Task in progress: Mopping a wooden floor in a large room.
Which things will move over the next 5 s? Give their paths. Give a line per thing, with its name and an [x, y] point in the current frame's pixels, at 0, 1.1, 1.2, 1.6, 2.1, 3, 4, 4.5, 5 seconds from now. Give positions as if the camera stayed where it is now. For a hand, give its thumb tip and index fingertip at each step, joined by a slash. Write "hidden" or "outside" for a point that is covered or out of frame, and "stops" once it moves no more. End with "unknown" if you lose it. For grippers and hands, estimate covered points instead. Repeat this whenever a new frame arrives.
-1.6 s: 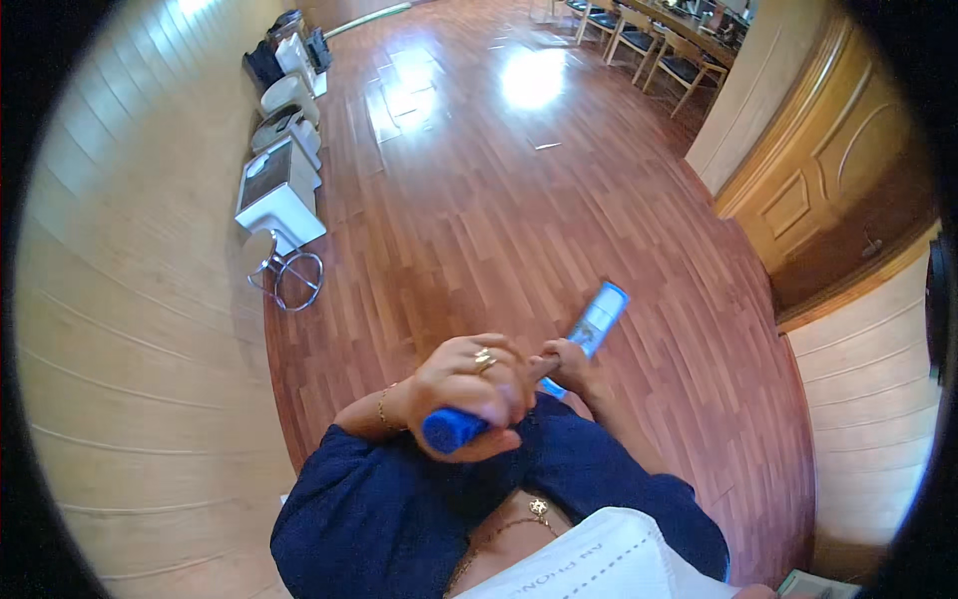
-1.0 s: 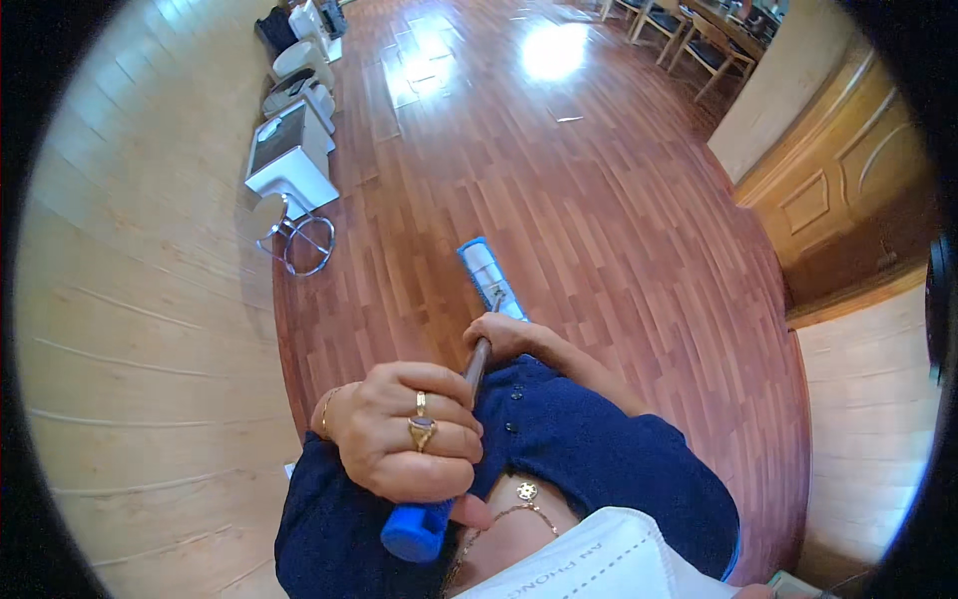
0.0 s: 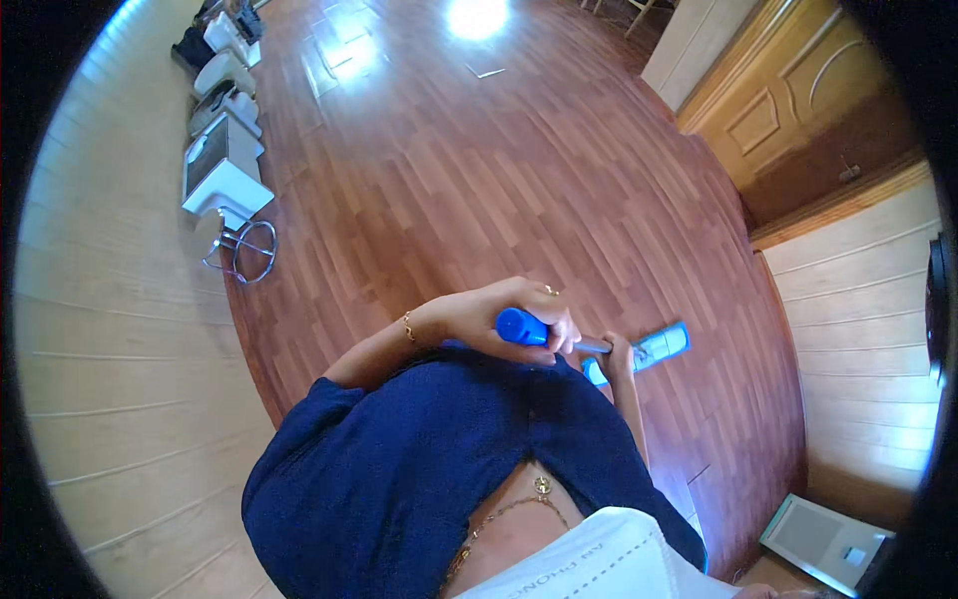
blue flat mop with metal handle: [602, 347] [544, 261] [519, 250] [389, 272] [326, 319] [507, 235] [642, 378] [632, 343] [576, 229]
left hand: [550, 366]/[549, 351] [511, 350]/[508, 341] [491, 340]/[488, 332] [378, 355]/[353, 361] [318, 454]/[273, 425] [441, 308]/[438, 292] [617, 343]/[624, 333] [607, 363]/[609, 345] [586, 358]/[572, 331]
right hand: [591, 343]/[599, 347] [539, 257]/[545, 251] [525, 228]/[523, 235] [392, 284]/[408, 271] [354, 317]/[354, 313] [499, 228]/[506, 236] [628, 380]/[632, 374] [612, 345]/[612, 328] [553, 283]/[554, 242]

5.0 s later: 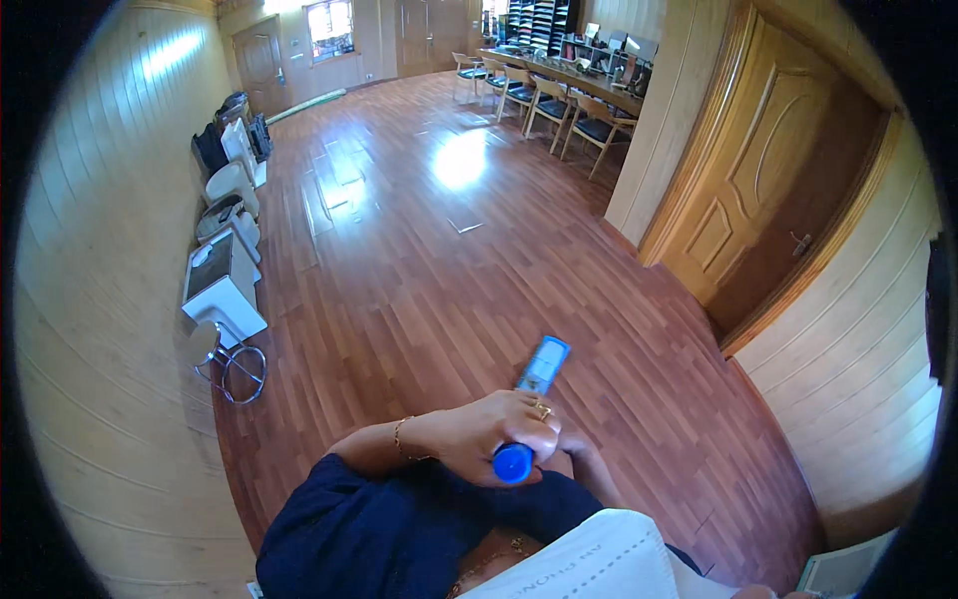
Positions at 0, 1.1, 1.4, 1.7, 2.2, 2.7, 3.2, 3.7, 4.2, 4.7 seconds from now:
blue flat mop with metal handle: [536, 383] [567, 424] [527, 381] [492, 362] [422, 376] [370, 428] [408, 416] [523, 440] [544, 442] [505, 375]
left hand: [544, 481]/[530, 462] [571, 443]/[564, 434] [536, 397]/[535, 391] [507, 376]/[503, 371] [436, 382]/[433, 379] [378, 431]/[378, 430] [425, 423]/[423, 420] [528, 456]/[524, 449] [562, 486]/[562, 476] [515, 390]/[515, 386]
right hand: [523, 430]/[522, 394] [634, 504]/[637, 500] [548, 443]/[565, 444] [506, 423]/[527, 411] [500, 386]/[505, 366] [435, 418]/[436, 418] [497, 431]/[494, 426] [610, 560]/[594, 530] [610, 587]/[617, 586] [525, 439]/[525, 439]

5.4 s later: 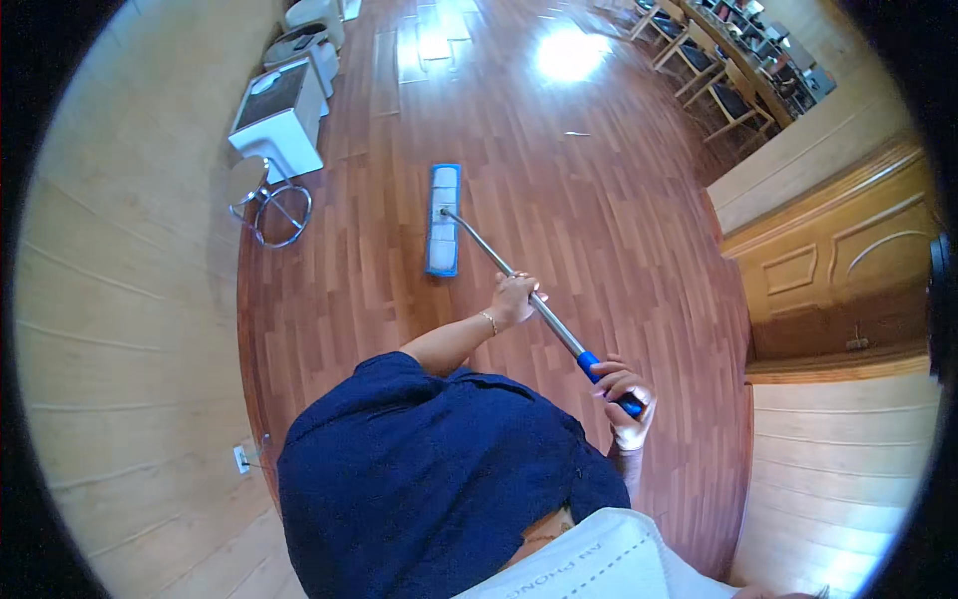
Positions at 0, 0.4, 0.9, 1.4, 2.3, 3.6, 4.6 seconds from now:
blue flat mop with metal handle: [533, 298] [479, 329] [555, 396] [643, 476] [543, 508] [376, 542] [350, 515]
left hand: [541, 299]/[530, 297] [494, 320]/[480, 321] [560, 380]/[548, 379] [626, 461]/[622, 452] [540, 477]/[534, 471] [396, 487]/[386, 489] [373, 450]/[364, 452]
right hand: [605, 408]/[609, 396] [602, 433]/[603, 426] [661, 534]/[659, 520] outside/[686, 596] outside outside outside

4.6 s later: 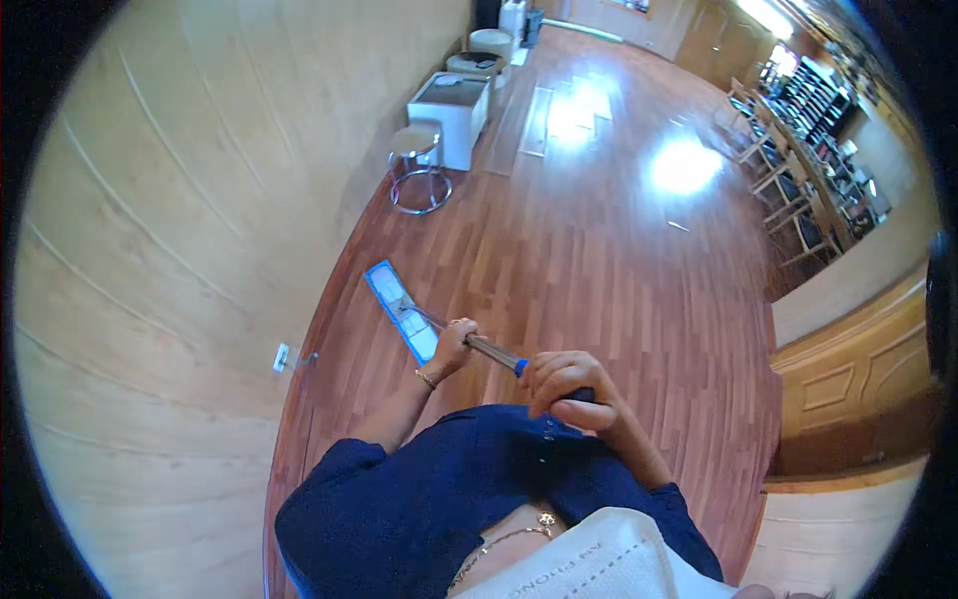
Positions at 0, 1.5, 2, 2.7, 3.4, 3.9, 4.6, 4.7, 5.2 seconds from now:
blue flat mop with metal handle: [473, 341] [447, 359] [444, 359] [567, 473] [593, 591] outside [597, 515] [595, 499] [586, 433]
left hand: [485, 338]/[475, 339] [343, 380]/[331, 350] [332, 395]/[327, 363] [530, 517]/[528, 503] [632, 594]/[627, 586] outside outside outside [547, 547]/[576, 533]
right hand: [558, 416]/[539, 416] [443, 370]/[449, 367] [449, 364]/[449, 362] [545, 443]/[551, 451] [562, 564]/[564, 570] [570, 576]/[572, 585] [567, 482]/[585, 475] [558, 466]/[578, 458] [556, 409]/[567, 412]

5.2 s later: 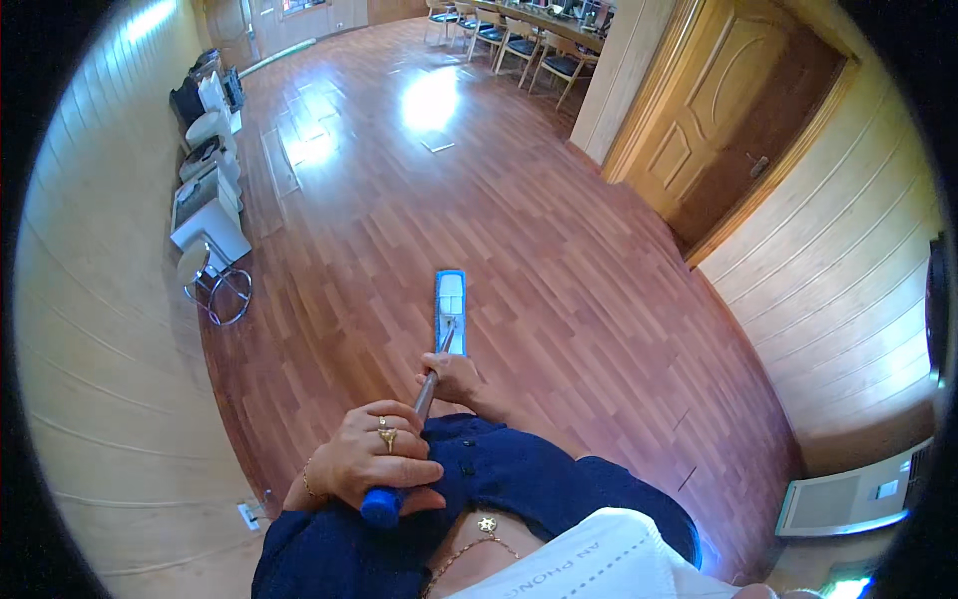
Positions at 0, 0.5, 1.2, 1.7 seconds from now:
blue flat mop with metal handle: [431, 379] [490, 328] [633, 356] [642, 317]
left hand: [445, 502]/[442, 474] [448, 388]/[450, 369] [610, 327]/[610, 327] [635, 293]/[634, 287]
right hand: [419, 378]/[430, 373] [486, 332]/[496, 332] [620, 374]/[623, 374] [621, 338]/[627, 338]

